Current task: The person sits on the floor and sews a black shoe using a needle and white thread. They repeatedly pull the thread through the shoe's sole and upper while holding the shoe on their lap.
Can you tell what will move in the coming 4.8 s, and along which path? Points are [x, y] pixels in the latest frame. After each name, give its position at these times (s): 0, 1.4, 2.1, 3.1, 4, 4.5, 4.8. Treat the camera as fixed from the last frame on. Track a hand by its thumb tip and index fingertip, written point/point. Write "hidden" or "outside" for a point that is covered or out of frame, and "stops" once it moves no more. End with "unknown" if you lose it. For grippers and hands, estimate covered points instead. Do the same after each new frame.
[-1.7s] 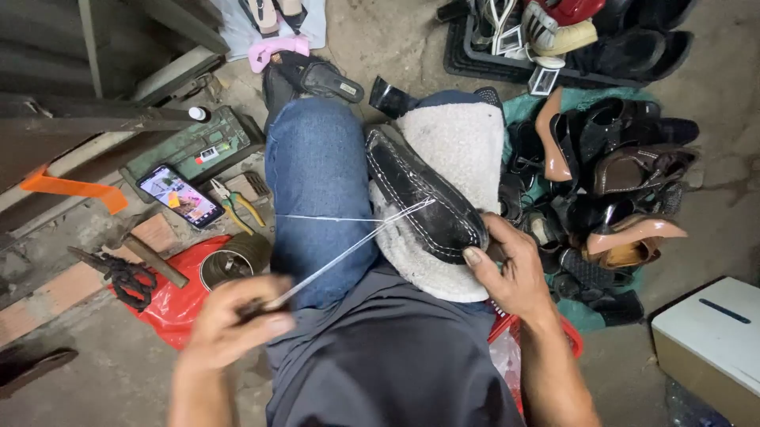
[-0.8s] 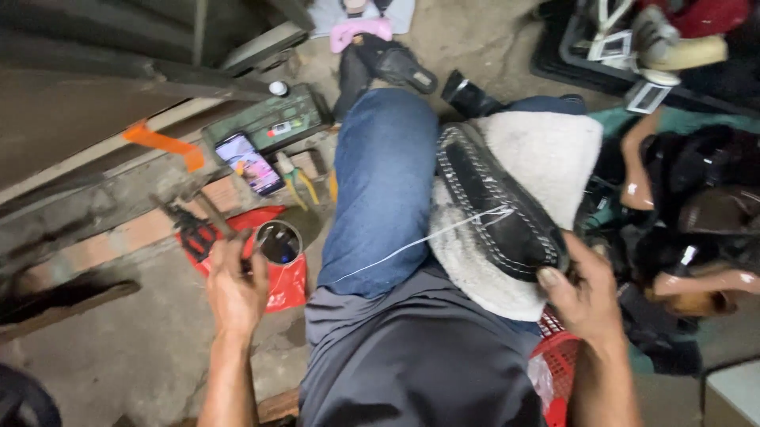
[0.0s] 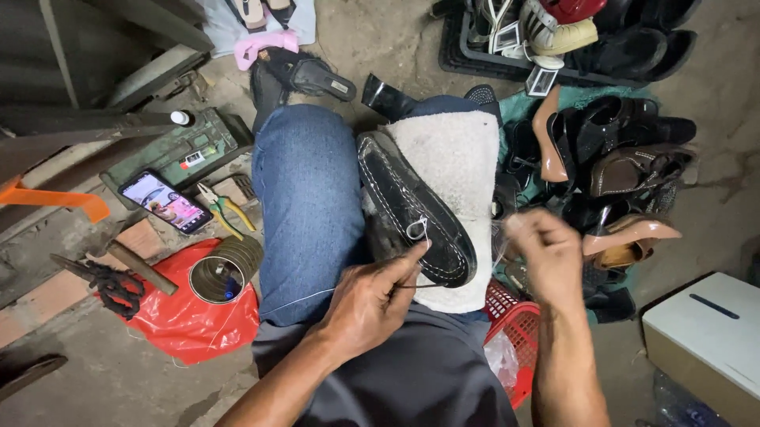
black shoe with white stitching: [413, 211] [418, 208] [421, 206] [424, 207] [429, 206] [431, 204] [421, 212]
sewing awl needle: [410, 286] [418, 286] [424, 279] [426, 278] [415, 240] [415, 238] [389, 245]
white thread: [418, 230] [428, 229] [439, 229] [437, 228] [447, 227] [448, 226] [440, 224]
left hand: [412, 277]/[428, 243] [406, 279]/[432, 239] [418, 275]/[442, 231] [406, 273]/[435, 233] [409, 271]/[438, 238] [407, 272]/[438, 238] [378, 271]/[405, 240]
right hand: [510, 219]/[508, 236] [441, 292]/[459, 230] [460, 261]/[484, 271] [450, 292]/[469, 274] [477, 240]/[476, 251] [478, 242]/[473, 246] [435, 260]/[449, 236]

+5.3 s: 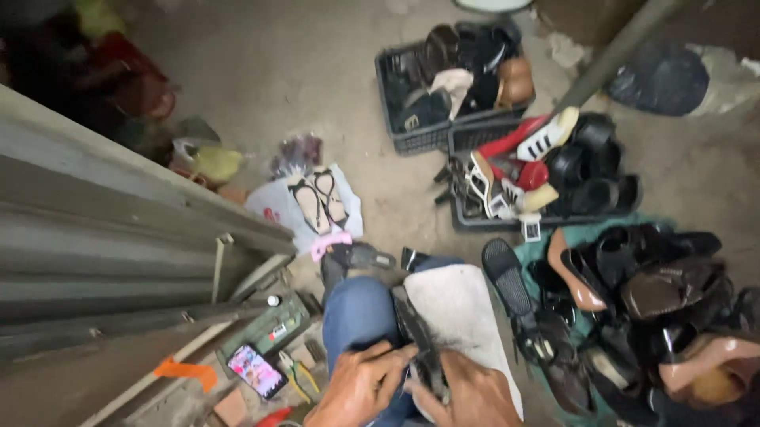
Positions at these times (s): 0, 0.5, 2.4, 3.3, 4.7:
black shoe with white stitching: [418, 344] [401, 352] [395, 355] [422, 341] [432, 342]
sewing awl needle: [410, 361] [413, 349] hidden [404, 382] outside
white thread: [432, 350] [423, 350] [363, 371] [414, 366] [436, 376]
left hand: [401, 363]/[417, 348] [388, 367]/[381, 376] [375, 388]/[381, 391] [426, 379]/[423, 387] outside/[442, 417]
right hand: [411, 380]/[425, 357] [428, 368]/[429, 336] [394, 407]/[387, 368] [441, 383]/[444, 344] [467, 370]/[466, 353]

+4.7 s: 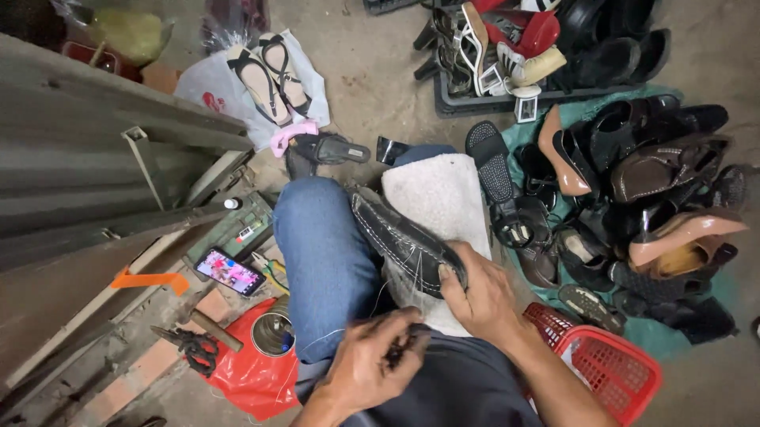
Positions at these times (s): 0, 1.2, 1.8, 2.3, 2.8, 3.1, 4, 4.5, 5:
black shoe with white stitching: [406, 242] [408, 244] [413, 245] [414, 241] [407, 240] [391, 250] [372, 251] [389, 249] [402, 244]
sewing awl needle: [399, 344] [373, 331] outside [237, 356] [321, 335] [333, 326] [369, 299] [398, 315] [417, 312]
white thread: [410, 280] [409, 277] [378, 301] [379, 294] [377, 290] [349, 285] [312, 302] [327, 301] [334, 297]
left hand: [419, 333]/[416, 320] [401, 336]/[403, 330] outside [243, 355]/[241, 347] [330, 335]/[337, 323] [308, 327]/[301, 295] [359, 322]/[370, 286] [395, 312]/[407, 272] [404, 311]/[416, 267]
right hand: [444, 270]/[444, 251] [451, 268]/[450, 255] [455, 272]/[457, 253] [454, 270]/[457, 250] [442, 269]/[447, 256] [389, 310]/[412, 273] [394, 278]/[399, 260] [417, 322]/[426, 247] [442, 311]/[469, 297]

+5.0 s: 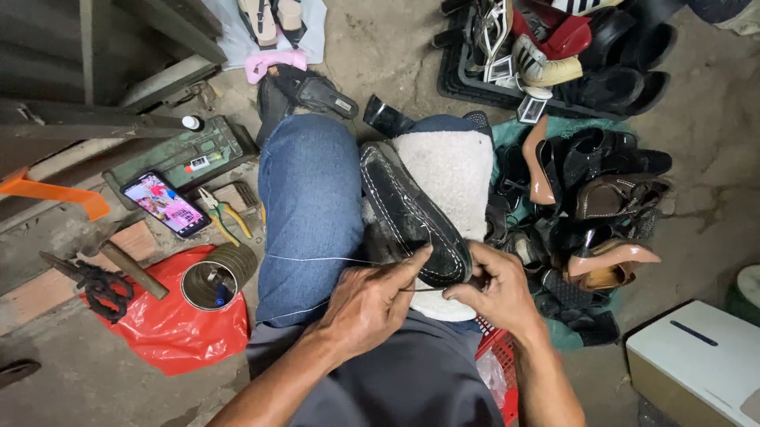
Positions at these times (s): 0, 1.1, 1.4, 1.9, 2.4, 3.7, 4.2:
black shoe with white stitching: [413, 216] [422, 211] [421, 209] [411, 216] [405, 210] [382, 217] [381, 215]
sewing awl needle: [420, 289] [406, 248] [407, 246] [385, 246] [388, 239] [400, 239] [399, 234]
white thread: [327, 259] [340, 246] [340, 246] hidden hidden [409, 260] [406, 234]
left hand: [404, 287]/[429, 243] [399, 282]/[429, 247] [400, 282]/[430, 245] [371, 279]/[404, 244] [389, 260]/[409, 230] [360, 253]/[357, 262] [358, 255]/[359, 261]
right hand: [443, 292]/[468, 282] [469, 252]/[467, 264] [469, 253]/[463, 256] [431, 265]/[448, 250] [413, 267]/[437, 243] [426, 286]/[419, 282] [410, 255]/[407, 232]

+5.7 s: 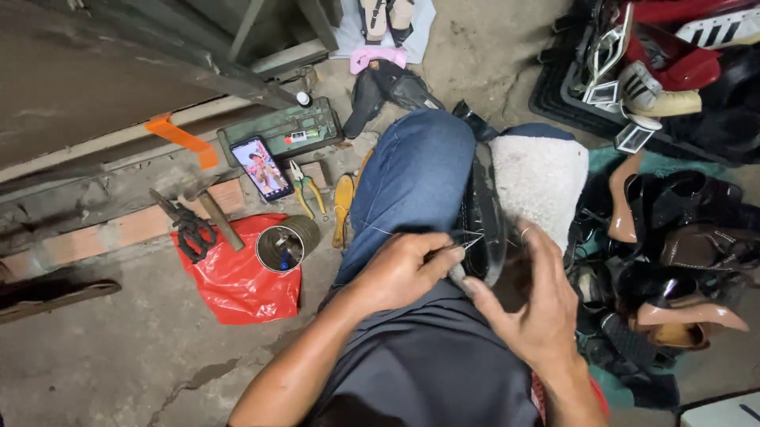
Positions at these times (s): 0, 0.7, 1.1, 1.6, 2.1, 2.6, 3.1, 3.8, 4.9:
black shoe with white stitching: [482, 216] [495, 215] [500, 218] [499, 218] [502, 218] [507, 219] [491, 220] [514, 221] [507, 215]
sewing awl needle: [461, 247] [489, 244] [495, 246] [487, 234] [489, 247] [339, 300] [186, 330] hidden [490, 284]
white thread: [470, 240] [491, 233] [500, 236] [500, 233] [512, 236] [434, 261] [399, 277] [416, 274] [403, 244]
left hand: [459, 253]/[455, 263] [485, 247]/[481, 225] [485, 242]/[485, 241] [489, 243]/[479, 236] [499, 255]/[497, 253] [362, 317]/[354, 309] [201, 321]/[205, 327] [174, 338]/[164, 337] [481, 287]/[502, 252]
right hand: [470, 284]/[521, 227] [511, 287]/[534, 277] [526, 285]/[542, 285] [519, 289]/[538, 284] [525, 288]/[541, 284] [535, 285]/[544, 282] [507, 290]/[526, 275] [551, 270]/[560, 299] [534, 272]/[542, 278]

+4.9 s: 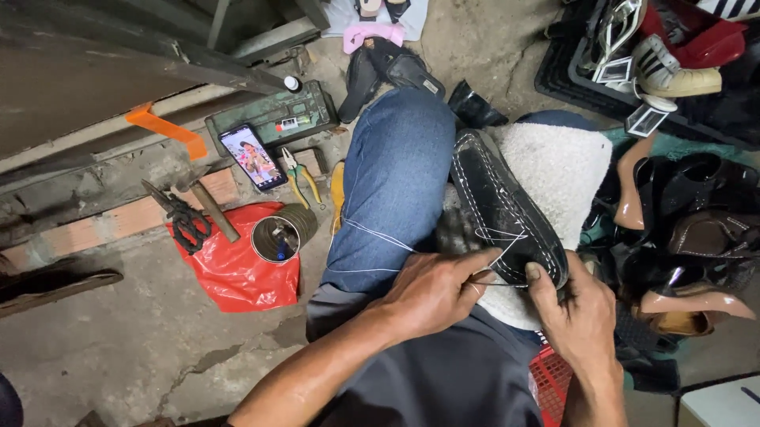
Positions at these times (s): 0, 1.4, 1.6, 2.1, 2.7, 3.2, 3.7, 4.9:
black shoe with white stitching: [508, 210] [507, 216] [506, 216] [504, 212] [522, 216] [523, 217] [509, 213] [524, 215]
sewing awl needle: [489, 283] [505, 300] [505, 300] [510, 297] [346, 279] [386, 261] [429, 242] [506, 242]
white thread: [398, 242] [399, 243] [399, 243] [394, 241] [432, 242] [425, 233] [436, 232] [436, 232]
left hand: [480, 286]/[503, 249] [489, 297]/[522, 256] [488, 295]/[520, 256] [493, 293]/[522, 252] [351, 271]/[363, 249] [271, 297]/[270, 278] [433, 278]/[457, 244] [497, 276]/[531, 249]
right hand: [535, 270]/[544, 275] [660, 293]/[639, 325] [557, 306]/[566, 247] [521, 297]/[529, 298] [565, 278]/[563, 298] [567, 272]/[568, 298] [567, 269]/[568, 298] [557, 272]/[557, 278]

